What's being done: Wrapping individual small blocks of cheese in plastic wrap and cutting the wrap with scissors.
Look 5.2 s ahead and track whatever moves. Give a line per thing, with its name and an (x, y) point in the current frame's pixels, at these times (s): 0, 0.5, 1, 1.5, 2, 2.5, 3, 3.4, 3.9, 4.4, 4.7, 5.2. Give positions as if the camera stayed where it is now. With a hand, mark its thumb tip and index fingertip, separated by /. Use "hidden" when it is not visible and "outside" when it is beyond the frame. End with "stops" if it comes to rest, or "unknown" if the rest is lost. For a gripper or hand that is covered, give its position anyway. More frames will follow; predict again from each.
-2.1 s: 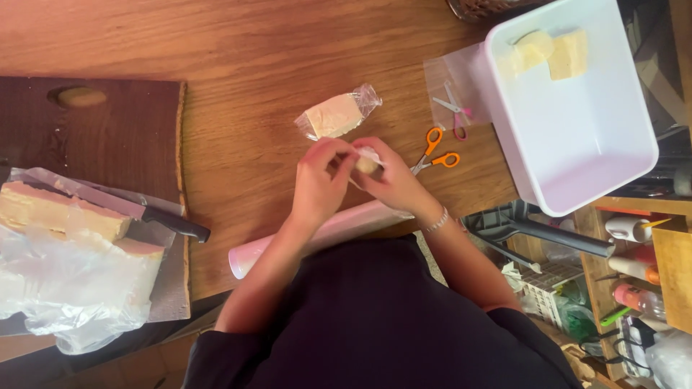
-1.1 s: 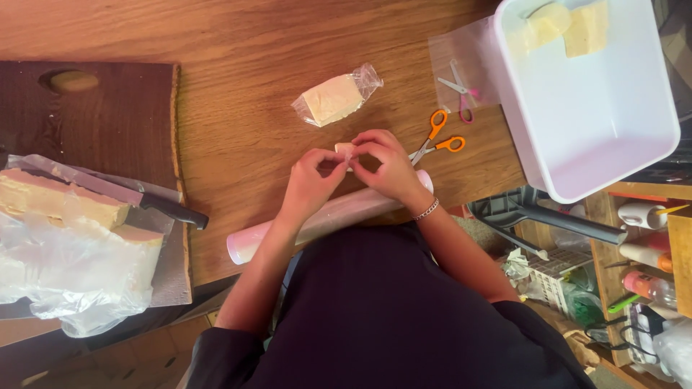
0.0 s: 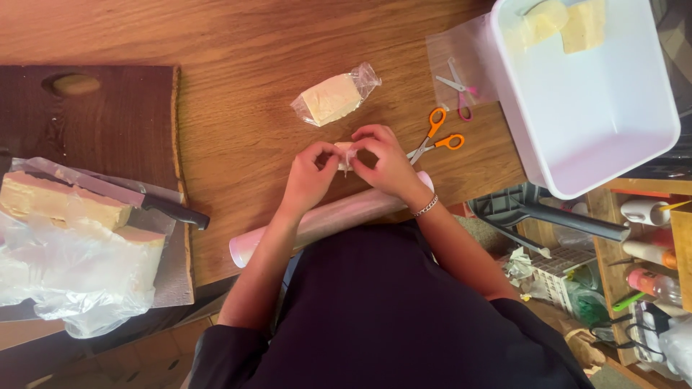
left hand: (337, 158)/(341, 154) (341, 164)/(339, 161) (338, 162)/(334, 161) (340, 161)/(339, 158) (341, 158)/(337, 160) (340, 161)/(335, 162) (348, 168)/(344, 169) (345, 174)/(340, 174) (344, 150)/(342, 148) (337, 149)/(340, 149) (325, 148)/(330, 150) (311, 151)/(315, 155)
right hand: (351, 160)/(353, 152) (354, 155)/(355, 154) (359, 149)/(361, 147) (349, 155)/(354, 152) (355, 156)/(362, 156) (356, 158)/(362, 158) (351, 149)/(353, 148) (353, 142)/(353, 145) (353, 144)/(352, 143) (356, 145)/(354, 132) (359, 142)/(358, 133) (366, 140)/(353, 134)

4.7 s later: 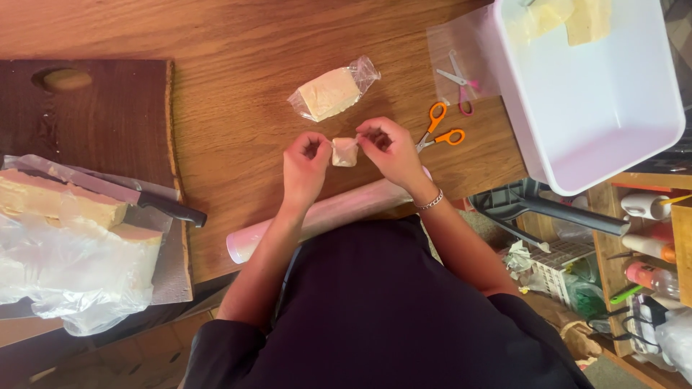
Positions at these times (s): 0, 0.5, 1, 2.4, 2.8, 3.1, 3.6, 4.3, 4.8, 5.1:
left hand: (324, 145)/(328, 147) (309, 148)/(314, 152) (331, 140)/(332, 135) (343, 149)/(338, 149) (343, 142)/(338, 142) (350, 159)/(345, 151) (344, 155)/(339, 155) (343, 153)/(337, 152) (339, 168)/(335, 165) (346, 185)/(341, 178)
right hand: (358, 139)/(357, 129) (365, 136)/(352, 130) (357, 153)/(353, 155) (365, 161)/(362, 159) (359, 152)/(361, 146) (358, 150)/(360, 144) (361, 151)/(363, 146) (360, 159)/(360, 140) (359, 154)/(360, 142) (361, 153)/(362, 142)

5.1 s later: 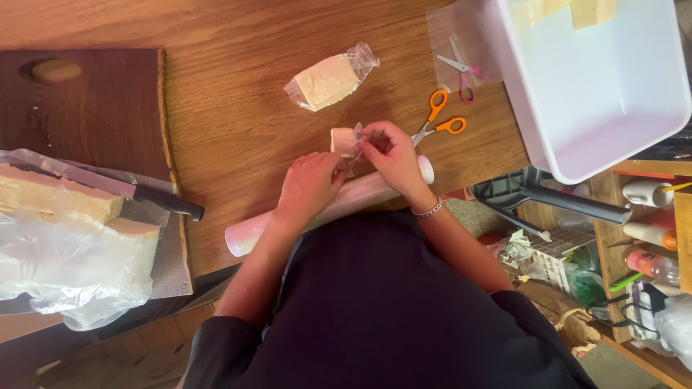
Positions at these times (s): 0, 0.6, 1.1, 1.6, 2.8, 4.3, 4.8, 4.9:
left hand: (343, 177)/(339, 170) (347, 153)/(340, 153) (344, 152)/(340, 140) (338, 136)/(336, 139) (349, 129)/(348, 121) (346, 135)/(347, 133) (340, 136)/(340, 136) (336, 136)/(336, 138)
right hand: (359, 143)/(360, 132) (362, 144)/(359, 132) (366, 147)/(361, 134) (366, 151)/(357, 147) (361, 152)/(356, 140) (360, 155)/(357, 128) (364, 151)/(362, 125) (364, 151)/(362, 124)

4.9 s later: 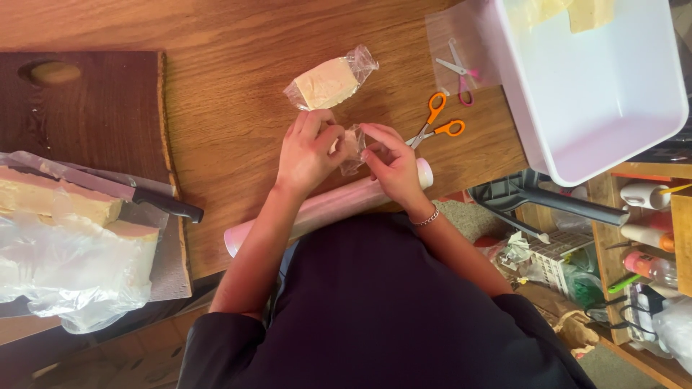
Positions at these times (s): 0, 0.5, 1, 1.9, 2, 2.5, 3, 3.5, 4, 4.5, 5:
small cheese block in plastic wrap: (348, 145) (347, 143) (344, 144) (346, 143) (351, 137) (353, 140) (360, 146) (363, 148) (372, 148) (363, 153) (350, 144)
left hand: (336, 139)/(336, 140) (333, 139)/(335, 137) (338, 156)/(335, 149) (317, 145)/(322, 131) (319, 150)/(320, 137) (358, 152)/(347, 141) (339, 142)/(343, 138) (345, 145)/(345, 147) (378, 174)/(361, 127) (381, 183)/(374, 150) (352, 144)/(342, 127)
right hand: (364, 153)/(362, 127) (368, 153)/(362, 127) (369, 152)/(361, 126) (328, 168)/(330, 130) (343, 161)/(344, 127) (340, 171)/(345, 127) (347, 172)/(344, 128) (344, 172)/(339, 134) (349, 150)/(349, 135) (352, 147)/(342, 133) (342, 174)/(348, 116)

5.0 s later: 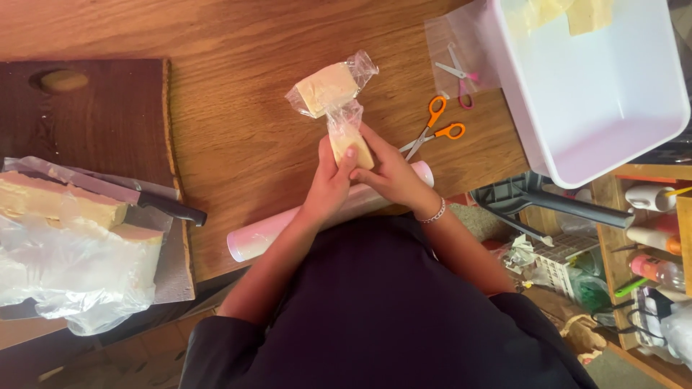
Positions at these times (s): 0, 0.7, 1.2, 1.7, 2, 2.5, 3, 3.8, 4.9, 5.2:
small cheese block in plastic wrap: (350, 147) (355, 168) (357, 170) (359, 173) (355, 165) (351, 158) (346, 161) (362, 160) (369, 154) (370, 160)
left hand: (352, 147)/(343, 131) (364, 136)/(370, 145) (364, 140)/(372, 154) (352, 138)/(367, 148) (338, 127)/(355, 143) (327, 126)/(343, 138) (325, 125)/(341, 136) (328, 136)/(352, 141) (348, 118)/(365, 107) (391, 160)/(386, 92)
right hand: (343, 176)/(348, 119) (351, 184)/(363, 114) (354, 184)/(362, 114) (359, 182)/(363, 120) (367, 145)/(352, 121) (362, 162)/(348, 130) (354, 182)/(343, 135) (371, 139)/(351, 132) (367, 132)/(360, 114) (365, 144)/(358, 136)

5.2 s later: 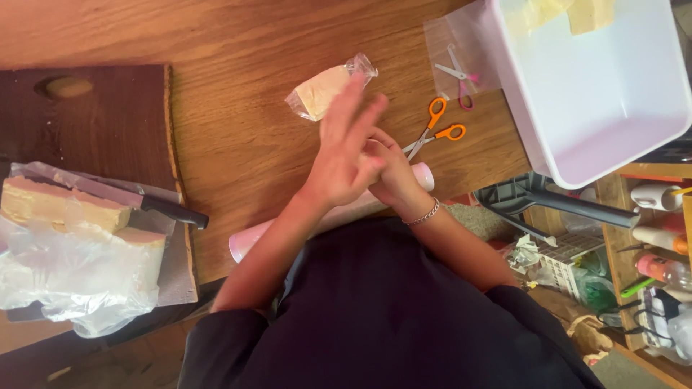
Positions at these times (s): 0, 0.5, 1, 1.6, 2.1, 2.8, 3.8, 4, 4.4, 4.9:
small cheese block in plastic wrap: (369, 162) (377, 166) (387, 170) (374, 162) (378, 167) (370, 149) (406, 131) (419, 99) (460, 28) (515, 5)
left hand: (386, 163)/(381, 95) (406, 171)/(398, 160) (410, 169)/(401, 159) (394, 176)/(379, 132) (401, 184)/(387, 140) (398, 178)/(375, 123) (430, 164)/(414, 114) (436, 139)/(382, 65) (374, 151)/(347, 117) (366, 129)/(347, 94)
right hand: (363, 146)/(356, 139) (404, 111)/(347, 118) (400, 112)/(348, 122) (390, 123)/(348, 134) (392, 129)/(363, 139) (382, 214)/(390, 129) (403, 160)/(405, 113) (415, 118)/(426, 82) (448, 43)/(464, 20) (506, 21)/(525, 10)

